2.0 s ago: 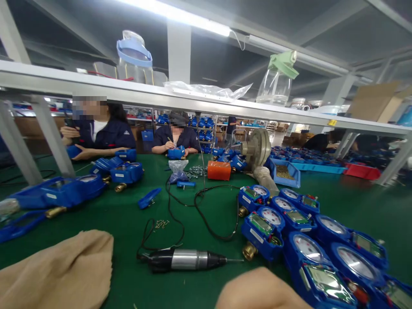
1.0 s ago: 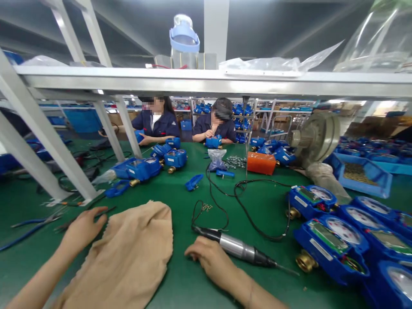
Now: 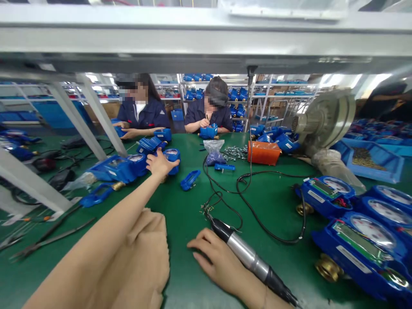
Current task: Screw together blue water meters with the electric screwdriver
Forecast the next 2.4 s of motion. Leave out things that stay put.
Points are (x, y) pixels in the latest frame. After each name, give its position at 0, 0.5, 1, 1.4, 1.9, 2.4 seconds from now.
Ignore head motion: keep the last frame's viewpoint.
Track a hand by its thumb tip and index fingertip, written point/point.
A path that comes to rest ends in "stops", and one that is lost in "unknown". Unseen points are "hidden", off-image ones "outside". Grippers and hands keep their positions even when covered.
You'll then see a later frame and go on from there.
blue water meter: (169, 161) (178, 212) (177, 234) (187, 229) (181, 283) (176, 298)
black and silver electric screwdriver: (245, 253) (245, 253) (245, 253) (245, 253) (239, 248) (235, 236)
beige cloth: (132, 266) (132, 266) outside outside stops
left hand: (180, 160)/(160, 149) (186, 230)/(145, 204) outside/(102, 278) (144, 235)/(176, 206) outside/(156, 258) outside/(140, 301)
right hand: (197, 256)/(187, 247) (191, 253)/(193, 225) (153, 298)/(198, 218) (184, 271)/(190, 232) (247, 269)/(240, 244) (236, 243)/(237, 229)

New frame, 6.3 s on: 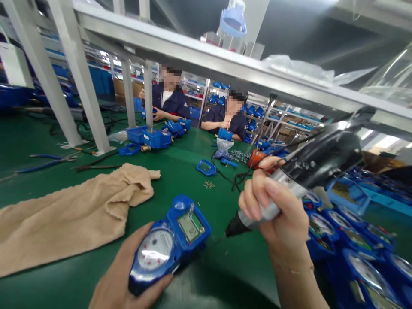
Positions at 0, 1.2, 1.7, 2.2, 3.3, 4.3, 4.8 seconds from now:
black and silver electric screwdriver: (290, 183) (254, 191) (256, 192) (257, 187) (233, 176) (231, 177) (250, 179)
right hand: (267, 181)/(270, 167) (220, 198)/(225, 189) (222, 202)/(230, 199) (230, 194)/(235, 190) (236, 160)/(241, 165) (228, 170)/(237, 175) (250, 161)/(256, 159)

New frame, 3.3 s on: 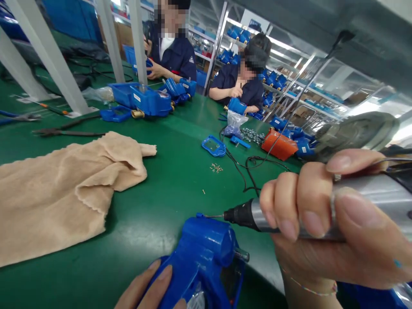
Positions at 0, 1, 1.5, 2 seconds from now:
black and silver electric screwdriver: (344, 209) (324, 204) (350, 204) hidden

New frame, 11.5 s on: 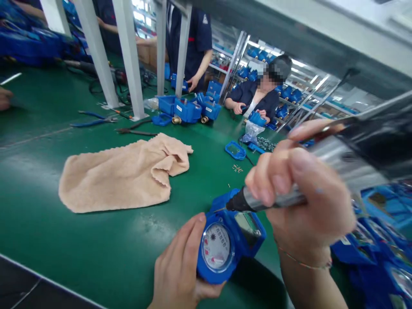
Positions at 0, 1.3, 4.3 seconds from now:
blue water meter: (229, 236) hidden (214, 229)
black and silver electric screwdriver: (325, 167) hidden (250, 150)
right hand: (291, 140)/(309, 139) (295, 138)/(303, 125) (209, 174)/(222, 159)

